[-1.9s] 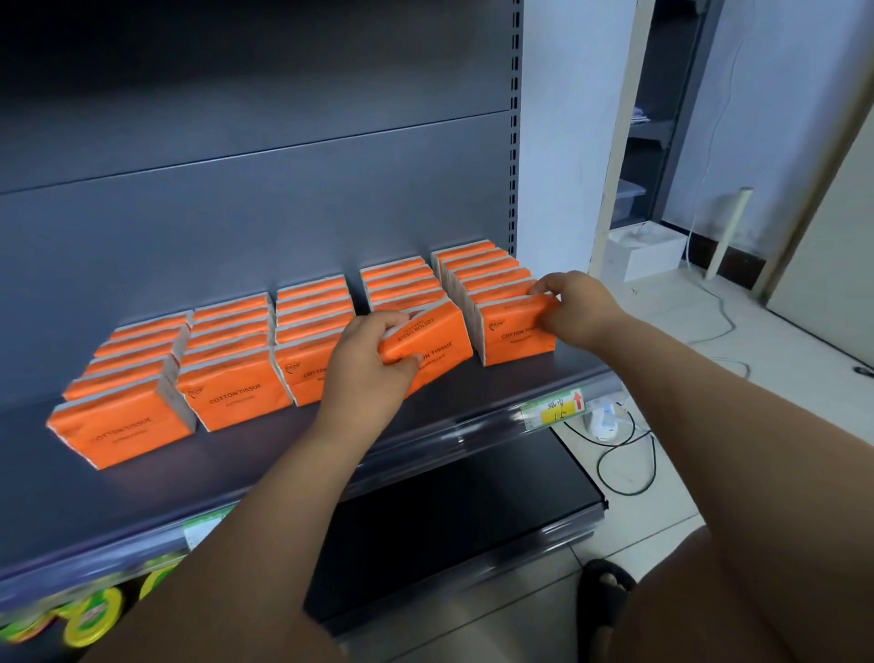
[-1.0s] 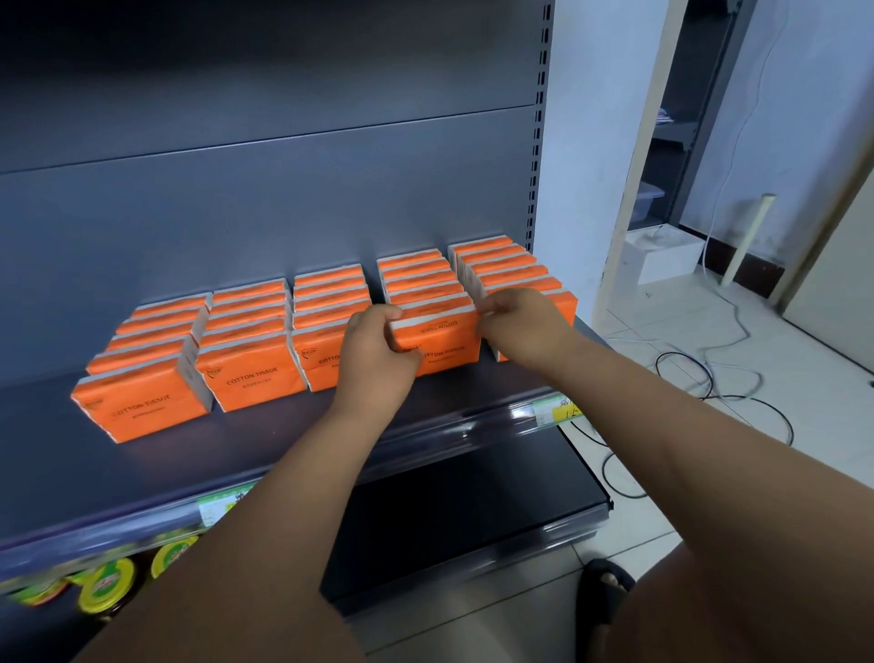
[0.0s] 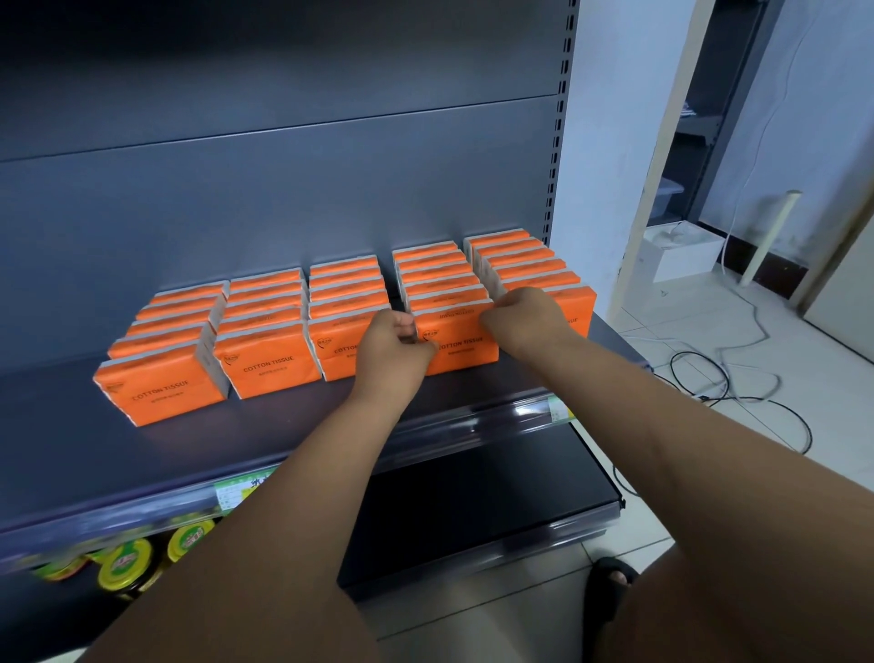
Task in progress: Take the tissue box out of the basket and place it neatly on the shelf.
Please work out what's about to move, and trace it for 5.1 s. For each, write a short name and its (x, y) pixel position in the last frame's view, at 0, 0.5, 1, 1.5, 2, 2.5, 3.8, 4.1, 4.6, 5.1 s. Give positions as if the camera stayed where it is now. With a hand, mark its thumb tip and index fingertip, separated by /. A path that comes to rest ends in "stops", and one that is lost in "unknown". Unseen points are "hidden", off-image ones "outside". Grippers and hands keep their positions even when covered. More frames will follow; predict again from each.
orange tissue pack: (456, 336) (438, 334) (456, 336) stops
orange tissue pack: hidden hidden hidden hidden hidden hidden outside outside (51, 437) (181, 389)
orange tissue pack: hidden hidden hidden hidden hidden hidden outside outside (44, 447) (266, 316)
left hand: (433, 342)/(416, 319) (429, 348)/(423, 342) (287, 379)/(229, 342) outside outside outside outside outside outside/(10, 428) (180, 406)/(176, 376)
right hand: (496, 319)/(490, 329) (445, 319)/(451, 311) (297, 357)/(309, 331) outside outside outside outside outside (210, 391)/(222, 381) (313, 329)/(324, 286)

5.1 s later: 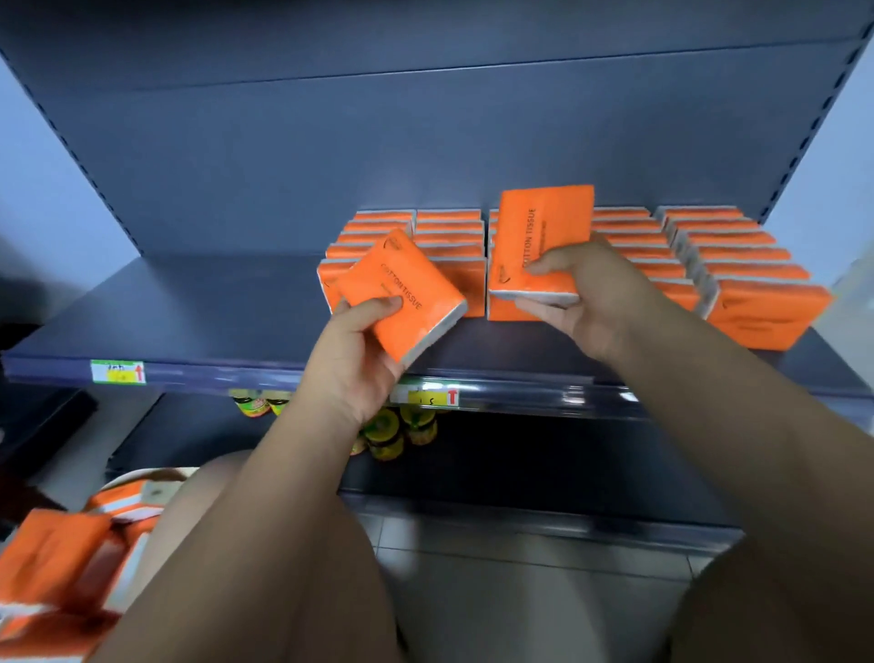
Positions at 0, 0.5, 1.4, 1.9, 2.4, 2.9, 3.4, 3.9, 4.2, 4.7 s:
orange tissue pack: (402, 295) (425, 297) (411, 293) (421, 299) (413, 301) (439, 321) (445, 304) stops
orange tissue pack: (542, 242) (550, 259) (528, 282) (535, 294) (530, 307) (527, 310) (551, 304) stops
left hand: (404, 308)/(395, 284) (423, 305)/(406, 299) (392, 297)/(381, 284) (388, 285)/(384, 291) (378, 288)/(374, 292) (413, 322)/(404, 304) (416, 308)/(412, 289) (419, 308)/(407, 295) (422, 310)/(419, 297) (420, 319)/(427, 301)
right hand: (525, 269)/(537, 231) (558, 263)/(584, 229) (561, 290)/(560, 244) (576, 290)/(558, 266) (576, 311)/(571, 278) (557, 304)/(550, 272) (488, 302)/(479, 274) (453, 320)/(460, 314) (423, 326)/(441, 316) (434, 324)/(451, 305)

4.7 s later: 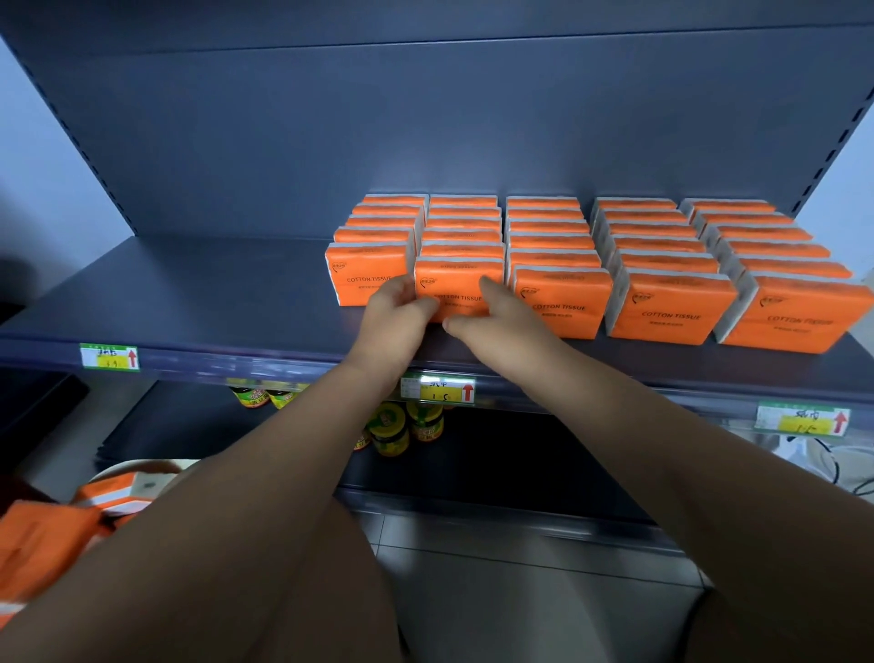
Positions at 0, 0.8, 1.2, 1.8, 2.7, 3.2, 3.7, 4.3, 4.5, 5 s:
orange tissue pack: hidden outside outside outside (26, 662) outside outside (306, 316) (340, 299) (360, 285)
orange tissue pack: hidden hidden hidden hidden (175, 557) (178, 550) (198, 404) (457, 277) (487, 276) (477, 279)
left hand: (433, 307)/(440, 287) (424, 332)/(372, 255) (148, 460)/(36, 399) (110, 615)/(53, 578) outside outside outside (275, 317)/(254, 269) (308, 307)/(298, 268) (319, 309)/(334, 271)
right hand: (450, 313)/(466, 293) (424, 297)/(429, 258) (129, 403)/(165, 335) (187, 543)/(214, 511) (77, 554)/(135, 557) (103, 573)/(116, 563) (110, 459)/(126, 446) (431, 300)/(456, 257) (492, 290)/(494, 247) (489, 278)/(480, 228)

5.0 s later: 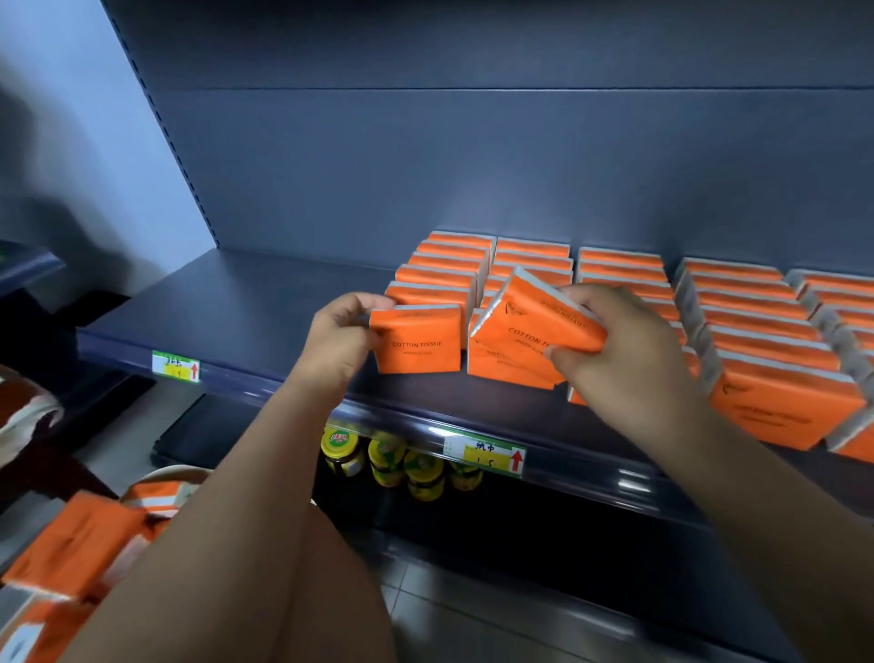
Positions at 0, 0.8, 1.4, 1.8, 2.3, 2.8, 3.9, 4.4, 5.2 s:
orange tissue pack: (417, 339) (396, 306) (414, 313) stops
orange tissue pack: (535, 325) (436, 344) (410, 352) (411, 350) (411, 345) (441, 334) stops
orange tissue pack: hidden hidden hidden hidden hidden hidden (150, 590) (164, 576) (171, 563)
orange tissue pack: hidden hidden hidden hidden hidden hidden (157, 548) (173, 536) (152, 516)
left hand: (372, 350)/(392, 314) (373, 313)/(370, 326) (378, 321)/(372, 327) (380, 312)/(379, 327) (385, 319)/(380, 328) (280, 369)/(250, 321) (158, 616)/(138, 575) (156, 625)/(164, 604) (134, 606)/(146, 545)
right hand: (555, 348)/(551, 294) (441, 366)/(449, 311) (431, 366)/(432, 338) (438, 361)/(440, 337) (442, 364)/(440, 337) (315, 360)/(336, 309) (218, 557)/(227, 525) (208, 533)/(216, 524) (185, 533)/(206, 499)

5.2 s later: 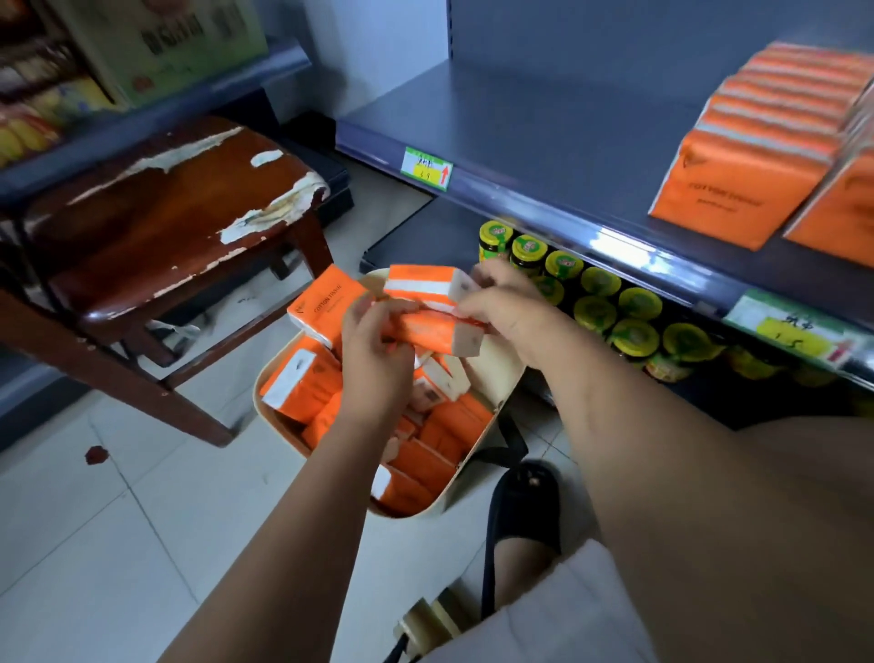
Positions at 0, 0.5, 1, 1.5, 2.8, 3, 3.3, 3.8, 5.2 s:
orange tissue pack: (434, 332) (451, 352) (480, 280) (715, 199) outside outside outside outside outside
orange tissue pack: (427, 287) (450, 281) (515, 217) (805, 150) outside outside outside outside outside
left hand: (403, 356)/(419, 310) (425, 280)/(434, 268) (466, 284)/(461, 242) (756, 112)/(715, 150) (866, 224)/outside (838, 234)/(855, 194) (839, 241)/(850, 198) outside outside
right hand: (450, 311)/(461, 291) (432, 262)/(460, 263) (530, 193)/(541, 196) outside outside outside outside outside outside

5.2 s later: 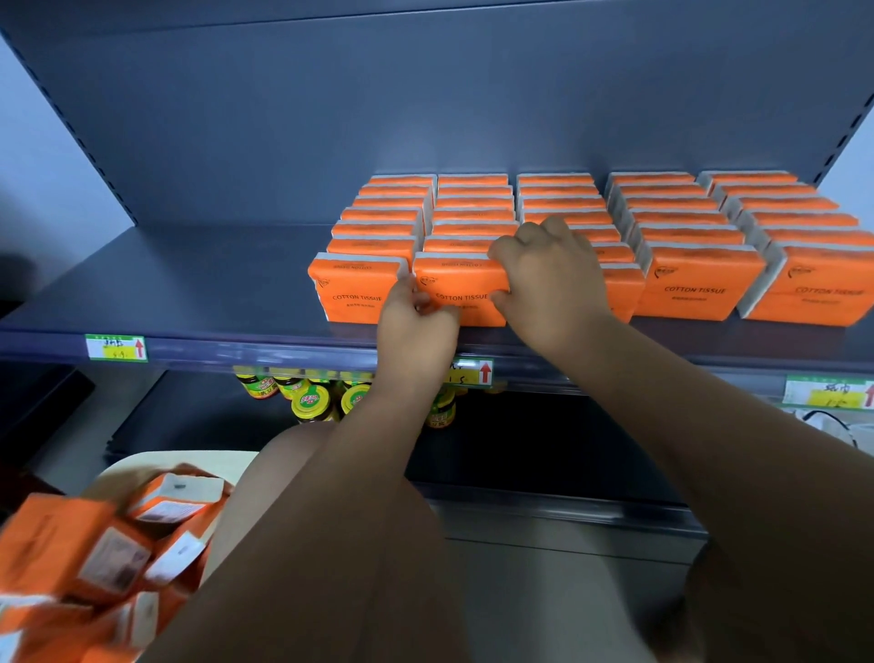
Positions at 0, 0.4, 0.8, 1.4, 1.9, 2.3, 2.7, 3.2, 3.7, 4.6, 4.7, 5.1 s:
orange tissue pack: outside outside outside outside (37, 662) (62, 647) (48, 662) (57, 517) (388, 272) (542, 291) (544, 294) (565, 309)
orange tissue pack: (68, 548) (68, 548) (68, 548) (68, 548) (68, 548) (36, 548) (50, 553) (73, 411) (500, 190) (727, 284) (713, 290) (690, 307)
left hand: (447, 309)/(441, 284) (444, 299)/(432, 271) (386, 286)/(384, 278) (55, 563)/(16, 534) (15, 636)/outside outside outside outside (372, 281)/(346, 249) (540, 303)/(508, 263) (547, 304)/(515, 264) (568, 318)/(543, 271)
right hand: (503, 289)/(509, 257) (496, 291)/(512, 263) (434, 288)/(451, 247) (124, 517)/(159, 472) (109, 538)/(146, 496) (42, 546)/(75, 519) (36, 570)/(73, 541) (87, 428)/(80, 361) (526, 230)/(542, 196) (786, 296)/(762, 251) (763, 309)/(746, 262) (739, 313)/(730, 274)

